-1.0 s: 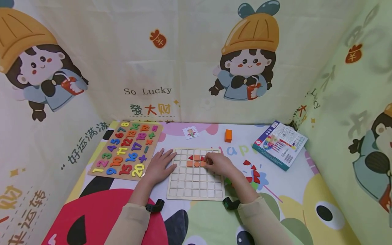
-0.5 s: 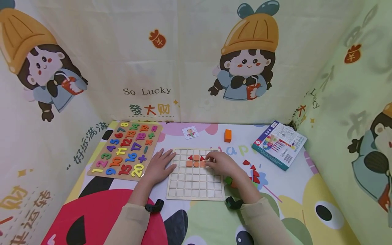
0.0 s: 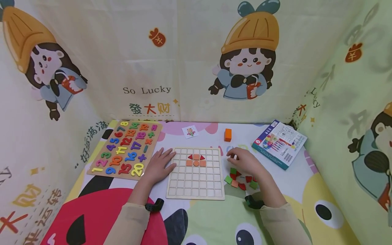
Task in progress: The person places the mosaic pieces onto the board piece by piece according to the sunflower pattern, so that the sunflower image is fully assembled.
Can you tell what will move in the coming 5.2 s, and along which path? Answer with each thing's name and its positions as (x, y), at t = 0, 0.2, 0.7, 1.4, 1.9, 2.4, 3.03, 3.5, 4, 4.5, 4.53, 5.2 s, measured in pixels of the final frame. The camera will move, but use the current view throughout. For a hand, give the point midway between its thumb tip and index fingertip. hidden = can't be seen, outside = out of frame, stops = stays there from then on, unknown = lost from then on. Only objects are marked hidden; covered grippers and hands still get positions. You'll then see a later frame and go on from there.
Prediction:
red wedge tile: (253, 167) (253, 167) (253, 167) (252, 166) (252, 165) (249, 162) (218, 160) (196, 164) (189, 168) stops
right hand: (227, 160) (239, 160) (255, 165) (254, 167) (254, 167) (250, 164) (220, 162) (198, 166) (189, 171) (190, 171) (190, 171) (199, 168)

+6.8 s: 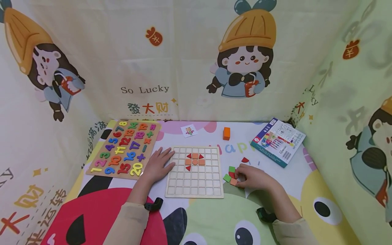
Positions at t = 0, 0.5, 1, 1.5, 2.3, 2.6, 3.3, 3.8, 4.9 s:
orange square tile: (233, 182) (234, 181) (234, 181) (228, 172) (199, 166) (195, 167) stops
right hand: (236, 184) (236, 184) (236, 183) (230, 175) (200, 169) (196, 170) (196, 170) (202, 168) (237, 173)

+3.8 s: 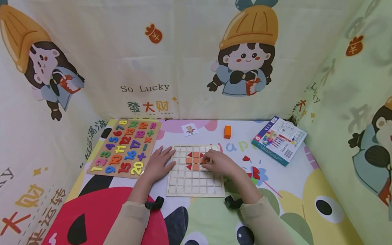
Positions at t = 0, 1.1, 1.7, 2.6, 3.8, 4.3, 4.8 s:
red wedge tile: (238, 171) (238, 171) (238, 170) (222, 166) (202, 167) stops
right hand: (203, 167) (239, 172) (238, 173) (222, 168) (200, 169) (208, 165) (226, 167)

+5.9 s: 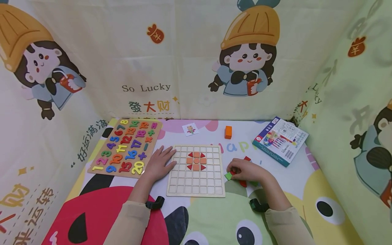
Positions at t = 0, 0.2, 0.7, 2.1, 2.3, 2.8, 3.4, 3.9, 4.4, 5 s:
green square tile: (228, 176) (228, 175) (223, 170) (196, 175) stops
right hand: (229, 177) (230, 177) (224, 173) (196, 178) (196, 178) (196, 178) (200, 173) (225, 164) (233, 168) (234, 168)

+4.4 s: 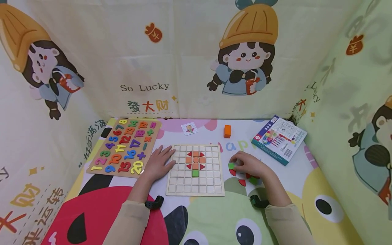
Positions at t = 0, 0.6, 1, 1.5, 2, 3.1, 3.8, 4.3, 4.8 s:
green square tile: (232, 166) (232, 165) (230, 164) (217, 164) (199, 174) (195, 180) stops
right hand: (232, 167) (233, 167) (232, 166) (218, 167) (201, 177) (196, 183) (204, 177) (240, 172) (258, 179)

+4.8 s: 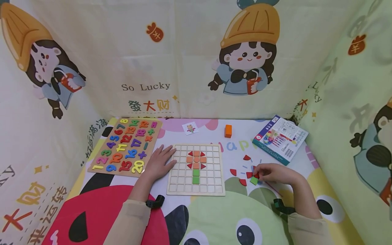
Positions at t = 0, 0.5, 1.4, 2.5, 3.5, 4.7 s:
green square tile: (254, 180) (254, 180) (251, 177) (208, 175) (196, 186) (196, 188)
right hand: (259, 179) (256, 181) (255, 179) (210, 179) (198, 190) (202, 186)

